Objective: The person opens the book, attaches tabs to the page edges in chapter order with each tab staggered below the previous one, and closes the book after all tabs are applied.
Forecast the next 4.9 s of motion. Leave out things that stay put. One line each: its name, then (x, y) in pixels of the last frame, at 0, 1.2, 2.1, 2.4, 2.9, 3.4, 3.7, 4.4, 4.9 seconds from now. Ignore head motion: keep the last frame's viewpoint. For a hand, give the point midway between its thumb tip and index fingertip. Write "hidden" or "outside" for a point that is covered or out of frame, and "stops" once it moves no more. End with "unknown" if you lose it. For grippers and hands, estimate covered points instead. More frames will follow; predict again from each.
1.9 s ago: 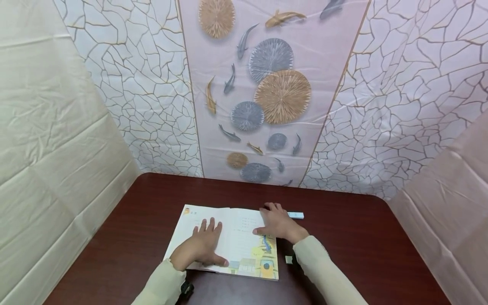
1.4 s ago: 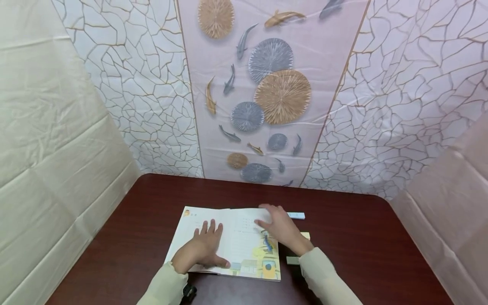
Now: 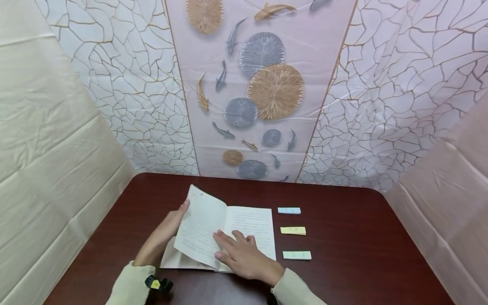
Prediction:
blue sticky tab pad: (289, 210) (289, 210) (289, 210) (289, 210) (289, 210) (287, 210) (287, 211) (253, 229) (241, 247)
left hand: (201, 211) (206, 230) (226, 237) (226, 237) unknown
right hand: (220, 241) (228, 242) (226, 243) (242, 230) (287, 209) (291, 210) (292, 212) (261, 229) (249, 246)

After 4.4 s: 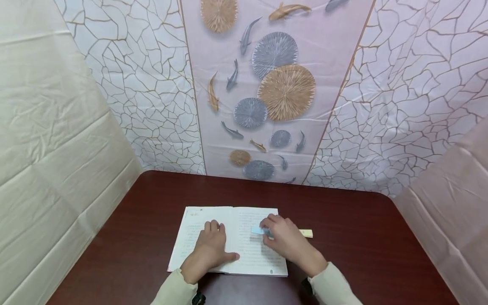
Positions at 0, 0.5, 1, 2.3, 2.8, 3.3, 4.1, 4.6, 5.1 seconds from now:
blue sticky tab pad: (262, 230) (250, 248) (251, 248) (247, 249) (253, 249) (254, 248) (253, 248) (253, 248) (249, 249)
single blue sticky tab: hidden hidden hidden (250, 246) (278, 224) (281, 221) (285, 222) stops
left hand: (236, 240) (246, 242) (246, 246) (248, 249) stops
right hand: (268, 231) (255, 247) (258, 246) (258, 246) (283, 220) (285, 219) (284, 219) (267, 229) (254, 249)

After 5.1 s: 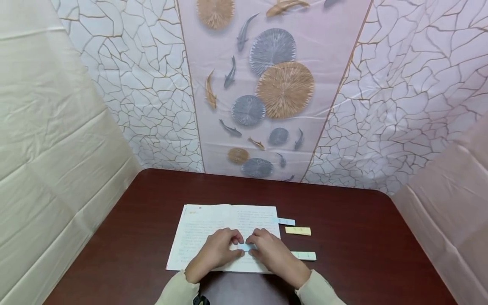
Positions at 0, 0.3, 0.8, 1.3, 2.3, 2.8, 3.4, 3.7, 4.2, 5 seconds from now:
blue sticky tab pad: (247, 247) (255, 243) (291, 211) (291, 212) (295, 213) stops
single blue sticky tab: (284, 221) (284, 221) (284, 221) (284, 221) hidden hidden (266, 206) (240, 204) (196, 200) (178, 214)
left hand: (248, 248) (248, 247) (247, 248) (246, 249) (247, 247) (246, 242) (257, 230) (258, 227) (212, 230) (188, 236)
right hand: (252, 247) (262, 240) (293, 211) (296, 212) (267, 214) (267, 209) (264, 213) (255, 225) (249, 245) (253, 251)

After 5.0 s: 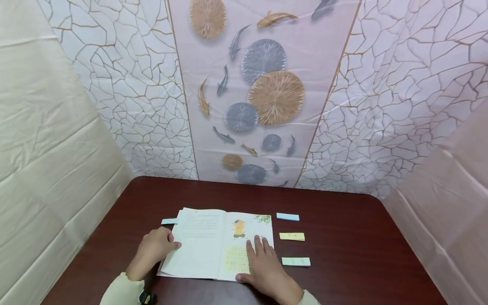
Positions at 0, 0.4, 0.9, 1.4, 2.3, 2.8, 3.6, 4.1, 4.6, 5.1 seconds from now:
left hand: (181, 243) (214, 241) (230, 251) (232, 252) (231, 251) (236, 257) (215, 240) (182, 240) (184, 236) (225, 248)
right hand: (247, 257) (247, 257) (247, 257) (264, 223) (265, 211) (253, 229) (243, 244) (243, 253) stops

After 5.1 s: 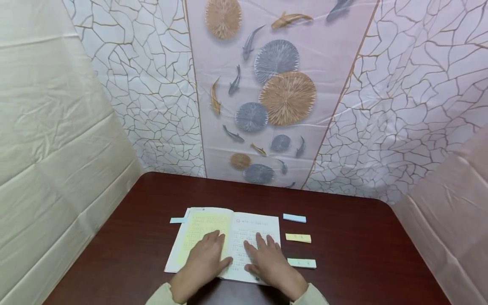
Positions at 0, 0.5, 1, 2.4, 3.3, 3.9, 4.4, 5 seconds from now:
left hand: (232, 246) (235, 250) (239, 252) (237, 253) (239, 243) (191, 240) (191, 245) (215, 245)
right hand: (249, 253) (253, 249) (271, 224) (262, 225) (252, 235) (245, 262) stops

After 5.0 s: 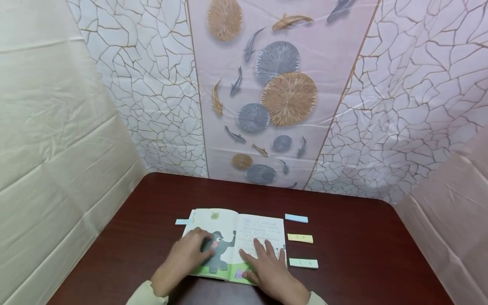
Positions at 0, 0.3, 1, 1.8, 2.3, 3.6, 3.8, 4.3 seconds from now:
left hand: (218, 245) (239, 253) (240, 255) (240, 257) (241, 255) (230, 238) (212, 234) (194, 242)
right hand: (245, 261) (245, 261) (263, 242) (271, 225) (279, 210) (251, 245) (251, 255) (251, 256)

